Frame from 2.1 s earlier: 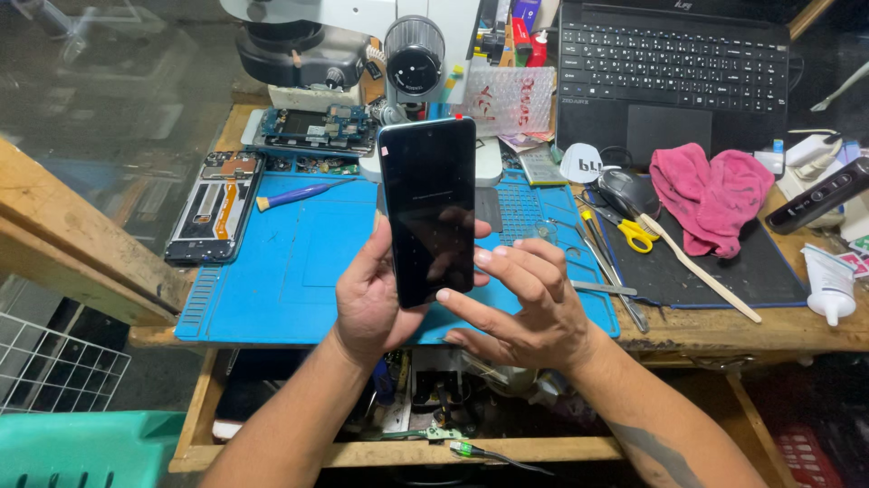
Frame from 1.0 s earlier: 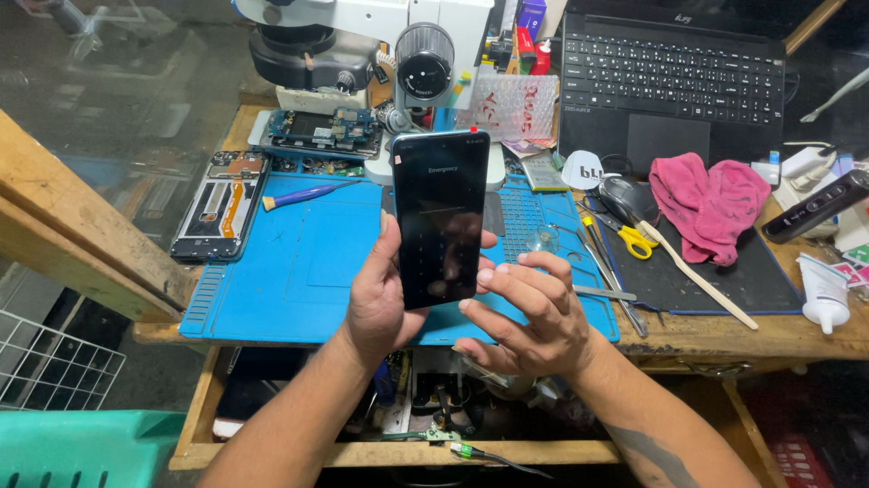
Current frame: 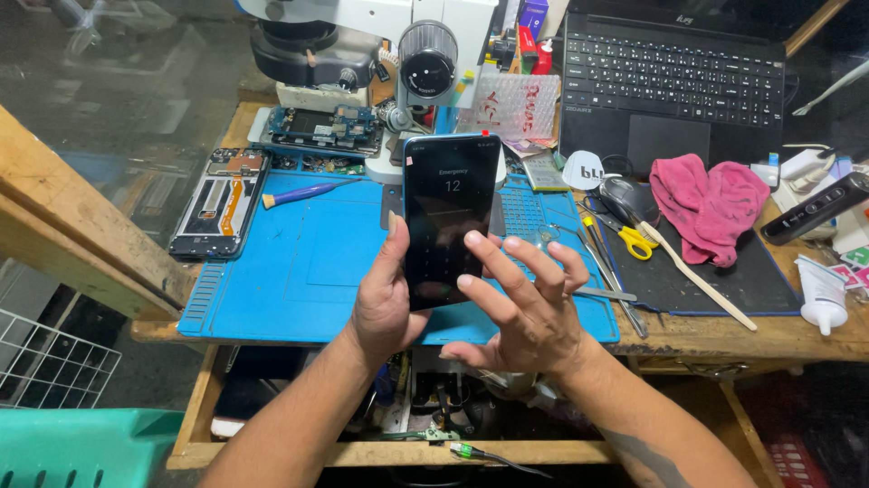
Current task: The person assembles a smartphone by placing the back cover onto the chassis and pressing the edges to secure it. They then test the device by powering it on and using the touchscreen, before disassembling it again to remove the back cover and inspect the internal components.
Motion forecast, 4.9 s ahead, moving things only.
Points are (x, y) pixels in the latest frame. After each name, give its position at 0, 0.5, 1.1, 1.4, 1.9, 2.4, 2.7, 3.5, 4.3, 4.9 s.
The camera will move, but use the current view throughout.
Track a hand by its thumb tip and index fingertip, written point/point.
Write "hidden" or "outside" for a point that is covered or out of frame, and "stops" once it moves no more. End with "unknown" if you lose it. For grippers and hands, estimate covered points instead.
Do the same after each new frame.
blue smartphone without back cover: (448, 221) (446, 219) (443, 218) (443, 219) (442, 218) (441, 218) (440, 218) (438, 218) (445, 235) (473, 266)
left hand: (394, 219)/(460, 213) (392, 219)/(466, 216) (384, 217)/(469, 221) (388, 218)/(464, 215) (382, 214)/(470, 221) (382, 214)/(469, 219) (378, 213)/(469, 221) (376, 212)/(470, 219) (382, 218)/(483, 234) (415, 235)/(510, 265)
right hand: (442, 347)/(465, 276) (434, 358)/(454, 291) (425, 368)/(438, 304) (444, 368)/(460, 298) (430, 382)/(442, 315) (447, 371)/(464, 301) (465, 369)/(480, 304) (434, 383)/(460, 339) (541, 359)/(526, 265) (532, 300)/(523, 302)

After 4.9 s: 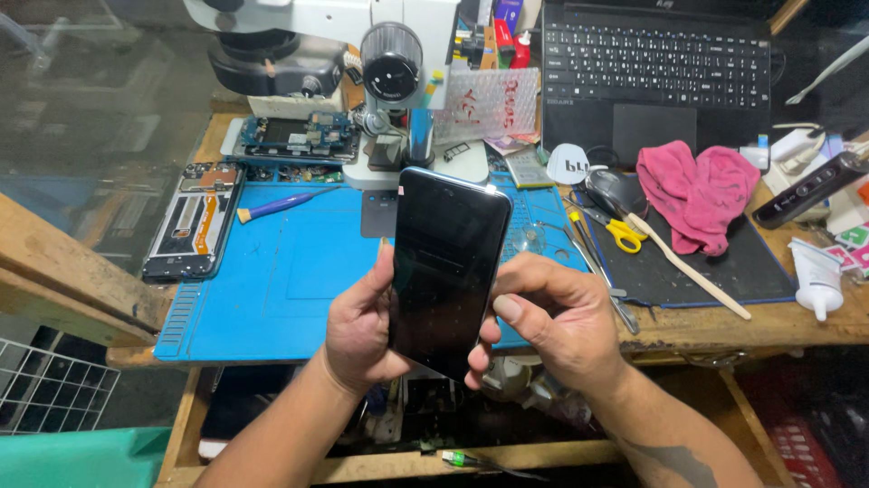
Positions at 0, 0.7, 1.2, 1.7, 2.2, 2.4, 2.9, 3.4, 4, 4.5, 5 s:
blue smartphone without back cover: (445, 274) (452, 275) (453, 267) (425, 241) (437, 245) (458, 211) (442, 218) (431, 215) stops
left hand: (384, 244)/(483, 271) (389, 247)/(488, 272) (383, 246)/(485, 268) (421, 250)/(454, 241) (439, 257)/(425, 204) (440, 255)/(415, 200) (428, 248)/(433, 229) (417, 240)/(423, 228) (412, 237)/(416, 223) (428, 249)/(416, 219) (433, 251)/(421, 222)
right hand: (505, 307)/(496, 310) (506, 306)/(494, 311) (511, 301)/(485, 288) (437, 346)/(446, 238) (444, 327)/(448, 239) (511, 273)/(491, 216) (526, 252)/(487, 216) (495, 255)/(468, 242) (493, 262)/(472, 234) stops

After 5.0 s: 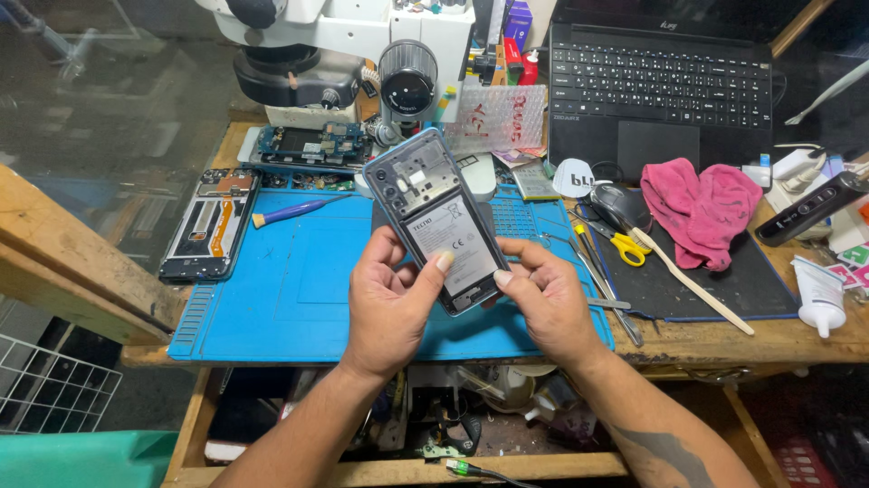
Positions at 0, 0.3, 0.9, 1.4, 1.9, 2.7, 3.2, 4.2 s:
blue smartphone without back cover: (437, 221) (470, 244) (422, 307) (427, 304) (429, 308) (428, 310) (431, 307) (437, 305)
left hand: (445, 258)/(434, 230) (465, 279)/(461, 240) (411, 299)/(447, 269) (431, 351)/(432, 264) (432, 356)/(434, 276) (439, 352)/(441, 285) (441, 350)/(445, 284) (446, 347)/(449, 284)
right hand: (500, 273)/(481, 244) (498, 232)/(504, 160) (531, 305)/(527, 268) (504, 351)/(491, 251) (489, 350)/(475, 273) (488, 342)/(479, 285) (497, 307)/(473, 290) (600, 475)/(548, 387)

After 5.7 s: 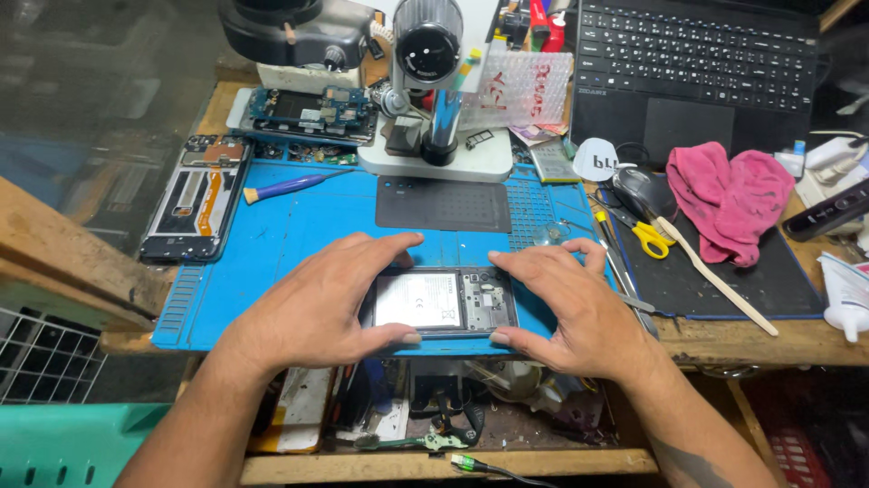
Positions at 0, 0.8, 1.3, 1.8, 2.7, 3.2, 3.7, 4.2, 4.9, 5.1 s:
blue smartphone without back cover: (437, 301) (444, 299) (441, 299) (441, 299) (442, 311) (446, 345) (485, 331) (493, 332) stops
slim silver metal tool: (630, 290) (630, 290) hidden hidden hidden (543, 309) (521, 257) hidden hidden hidden
left hand: (412, 338)/(414, 236) (396, 343)/(404, 235) (399, 340)/(406, 232) (398, 349)/(400, 219) (386, 370)/(406, 285) (381, 380)/(411, 345) (478, 405)/(503, 364) (466, 379)/(427, 273) (467, 401)/(440, 250) (467, 400)/(440, 251)
right hand: (498, 340)/(498, 259) (730, 257)/(729, 235) (608, 256)/(621, 248) (617, 245)/(628, 248) (539, 330)/(558, 283) (524, 328)/(526, 296) (521, 269)/(514, 240) (477, 285)/(489, 275) (469, 283)/(488, 276) (469, 283)/(488, 276)

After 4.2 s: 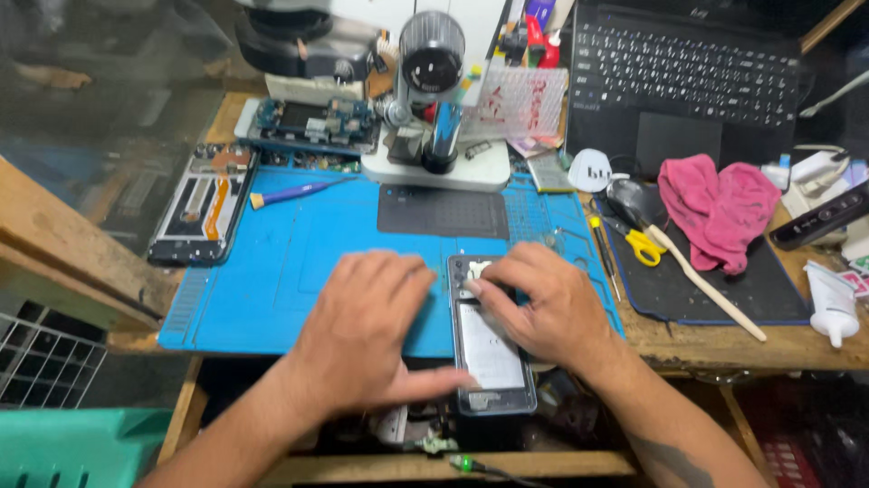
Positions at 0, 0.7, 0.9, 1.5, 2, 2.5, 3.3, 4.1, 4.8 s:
left hand: (464, 379)/(426, 276) (465, 401)/(438, 253) stops

